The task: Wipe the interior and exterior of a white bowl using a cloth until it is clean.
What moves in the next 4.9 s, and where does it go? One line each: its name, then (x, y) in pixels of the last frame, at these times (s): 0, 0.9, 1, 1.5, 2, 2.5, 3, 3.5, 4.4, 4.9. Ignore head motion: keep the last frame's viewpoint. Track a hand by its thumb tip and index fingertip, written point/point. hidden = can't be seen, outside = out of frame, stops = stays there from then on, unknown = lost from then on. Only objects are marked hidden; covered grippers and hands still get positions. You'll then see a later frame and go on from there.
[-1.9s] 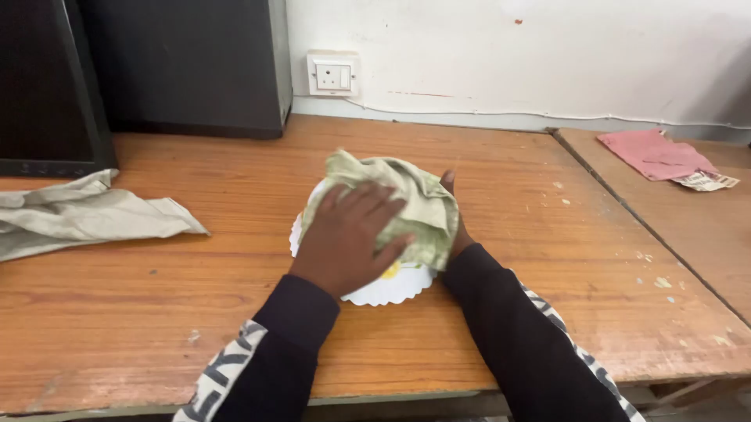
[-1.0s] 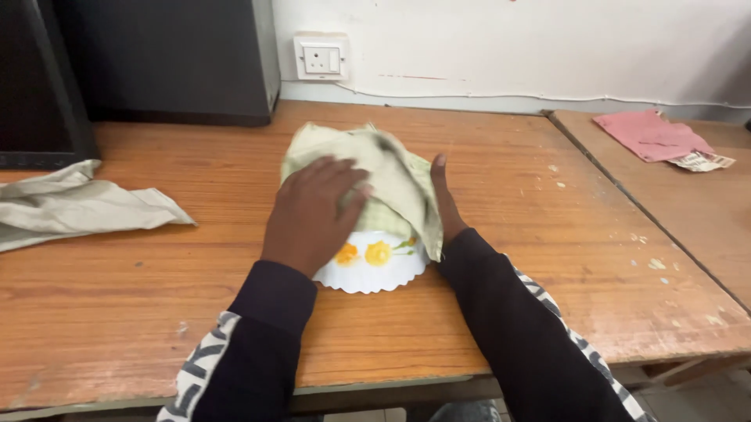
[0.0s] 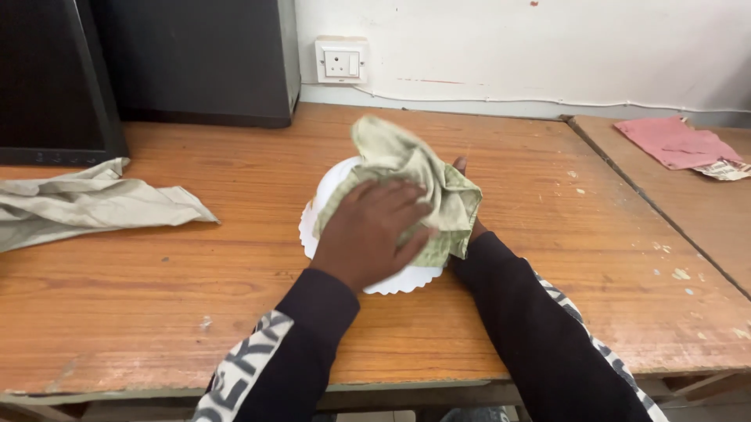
green checkered cloth: (411, 193) (392, 186) (383, 191) (400, 200) (392, 210) (381, 199) (394, 204) (379, 194) (395, 205) (386, 200)
left hand: (432, 231)/(427, 206) (396, 196)/(389, 176) (381, 190)/(368, 169) (428, 232)/(413, 195) (383, 190)/(378, 183) (381, 198)/(366, 168) (424, 226)/(413, 190) (386, 194)/(369, 166) (416, 229)/(409, 193) (394, 212)/(383, 177)
right hand: (468, 153)/(402, 160) (462, 155)/(401, 156) (463, 154)/(409, 162) (467, 157)/(404, 157) (461, 157)/(397, 162) (460, 154)/(402, 155) (469, 155)/(400, 162) (436, 169)/(424, 151) (446, 162)/(406, 175) (437, 168)/(408, 170)

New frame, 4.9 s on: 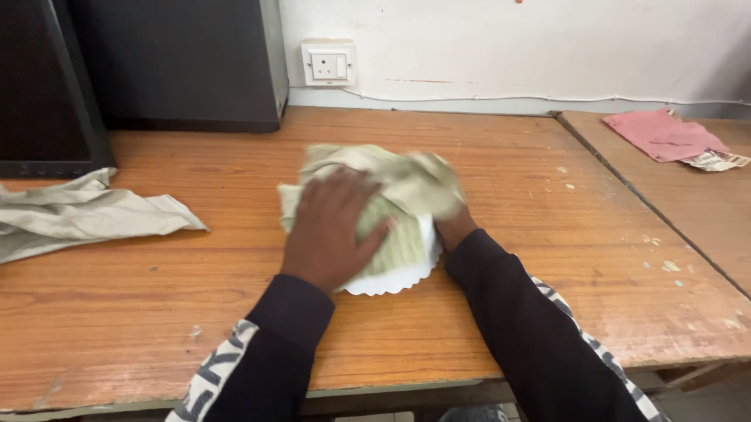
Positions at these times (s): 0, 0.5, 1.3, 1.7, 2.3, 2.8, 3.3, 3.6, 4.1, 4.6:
white scalloped bowl with yellow flowers: (372, 230) (373, 231) (397, 236) (397, 236) (398, 234) (399, 237) (391, 236) stops
green checkered cloth: (378, 205) (367, 209) (398, 227) (396, 225) (402, 229) (399, 226) (382, 222) (385, 222) (378, 206) (405, 196)
left hand: (386, 216)/(374, 182) (364, 186)/(357, 176) (407, 234)/(400, 193) (403, 221)/(393, 184) (421, 233)/(415, 197) (413, 227)/(405, 194) (397, 225)/(382, 183) (381, 206)/(365, 186) (375, 212)/(367, 185) (426, 259)/(420, 204)
right hand: (428, 171)/(400, 173) (437, 159)/(400, 166) (457, 157)/(418, 167) (459, 156)/(419, 166) (465, 155)/(425, 165) (463, 157)/(421, 169) (439, 175)/(420, 175) (453, 157)/(415, 168) stops

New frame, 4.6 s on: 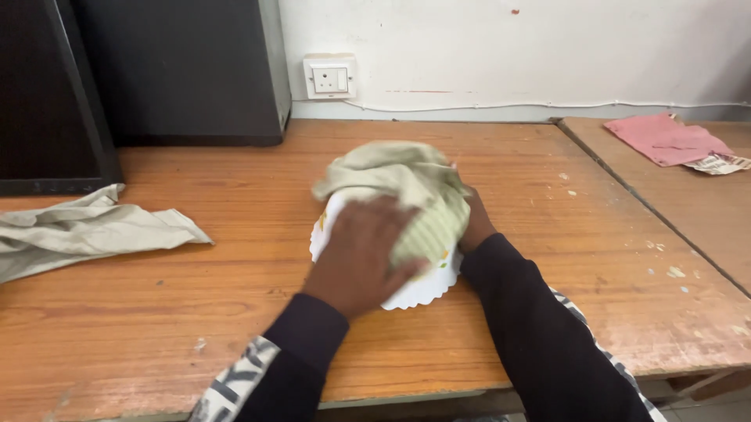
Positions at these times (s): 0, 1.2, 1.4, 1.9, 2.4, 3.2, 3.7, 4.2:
white scalloped bowl with yellow flowers: (387, 244) (380, 242) (385, 239) (382, 241) (382, 244) (370, 236) (374, 241) (375, 240)
green checkered cloth: (401, 199) (408, 214) (408, 215) (397, 213) (374, 201) (406, 243) (374, 220) (372, 223)
left hand: (423, 262)/(416, 208) (413, 247)/(411, 212) (405, 242)/(397, 204) (409, 233)/(406, 204) (311, 209)/(312, 208) (322, 193)/(327, 189) (323, 194)/(328, 188) (337, 208)/(327, 199)
right hand: (446, 160)/(412, 172) (434, 174)/(416, 168) (430, 178)/(415, 170) (441, 179)/(423, 176) (467, 152)/(454, 148) (380, 253)/(399, 254) (386, 227)/(356, 212) (415, 232)/(371, 214)

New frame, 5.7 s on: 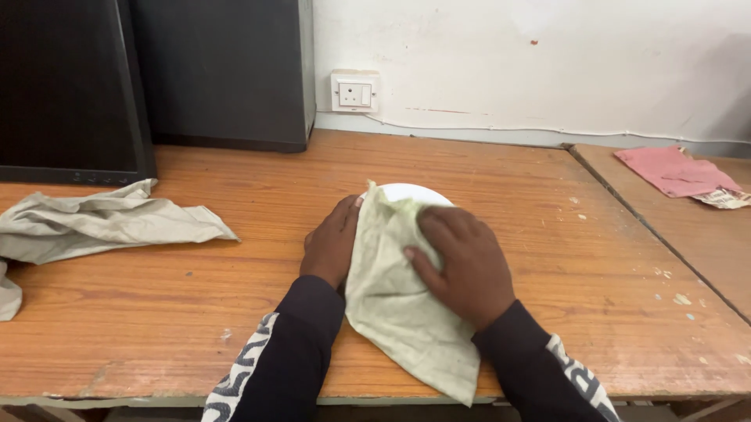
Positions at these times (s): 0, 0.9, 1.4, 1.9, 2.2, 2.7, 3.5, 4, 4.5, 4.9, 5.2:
green checkered cloth: (407, 287) (417, 255) (404, 241) (410, 245) (413, 241) (413, 248) (423, 245) (401, 257) (396, 259) stops
right hand: (408, 244)/(426, 224) (447, 219)/(454, 191) (412, 225)/(416, 204) (425, 230)/(425, 202) (439, 214)/(433, 194) (446, 217)/(441, 198) (449, 214)/(442, 201) (432, 233)/(424, 210) (395, 259)/(383, 227) (394, 263)/(388, 231) (414, 245)/(415, 210)

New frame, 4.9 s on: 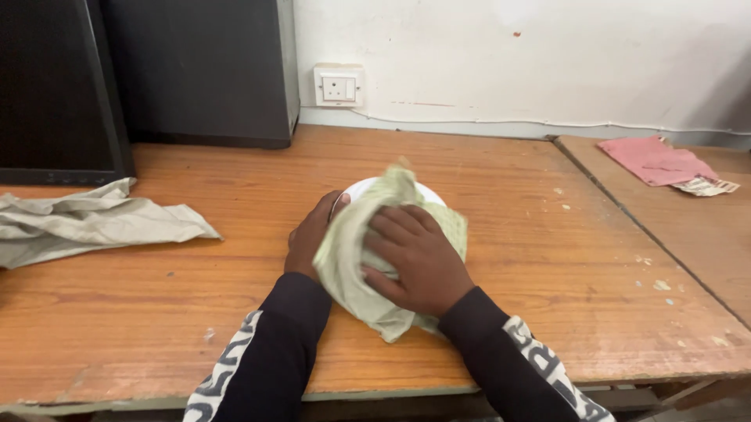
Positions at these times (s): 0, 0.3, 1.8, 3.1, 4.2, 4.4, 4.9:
green checkered cloth: (383, 256) (383, 255) (389, 246) (383, 256) (391, 253) (390, 254) (417, 278)
right hand: (380, 255)/(374, 223) (401, 236)/(400, 201) (411, 221)/(405, 192) (391, 239)/(387, 215) (403, 224)/(398, 196) (376, 228)/(364, 208) (441, 251)/(458, 214)

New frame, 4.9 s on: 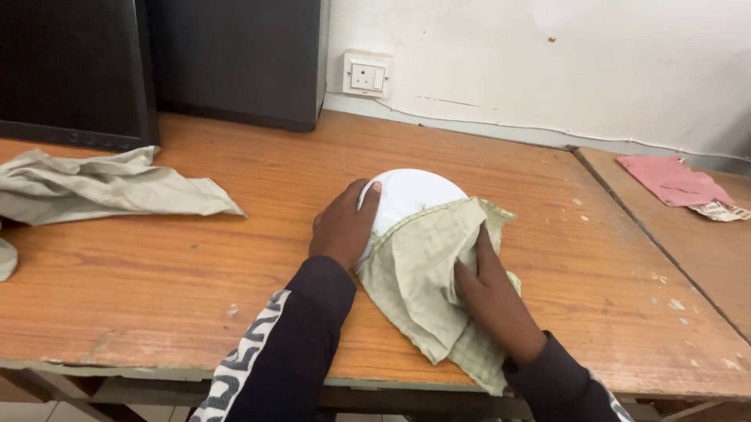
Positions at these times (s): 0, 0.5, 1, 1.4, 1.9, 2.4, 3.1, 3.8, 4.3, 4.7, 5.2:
white scalloped bowl with yellow flowers: (411, 232) (420, 235) (424, 222) (420, 201) (438, 183) (411, 210) (412, 228) (404, 221) (390, 226) (399, 227) (403, 227)
green checkered cloth: (434, 281) (444, 256) (462, 242) (466, 247) (487, 264) (487, 260) (470, 284) (460, 291) (473, 217) (400, 231) (373, 204)
left hand: (376, 187)/(364, 182) (390, 204)/(374, 195) (371, 193)/(345, 166) (408, 170)/(403, 142) (436, 246)/(487, 215) (426, 270)/(477, 239) (416, 285)/(428, 240) (385, 279)/(352, 262) (386, 283)/(353, 263) (388, 283)/(361, 261) (388, 279)/(364, 257)
right hand: (463, 257)/(480, 222) (491, 218)/(469, 213) (514, 210)/(465, 206) (510, 210)/(470, 205) (555, 238)/(512, 212) (554, 231)/(512, 207) (503, 225)/(476, 211) (476, 247)/(499, 222) (375, 261)/(361, 251) (394, 256)/(376, 250) (407, 219)/(388, 207)

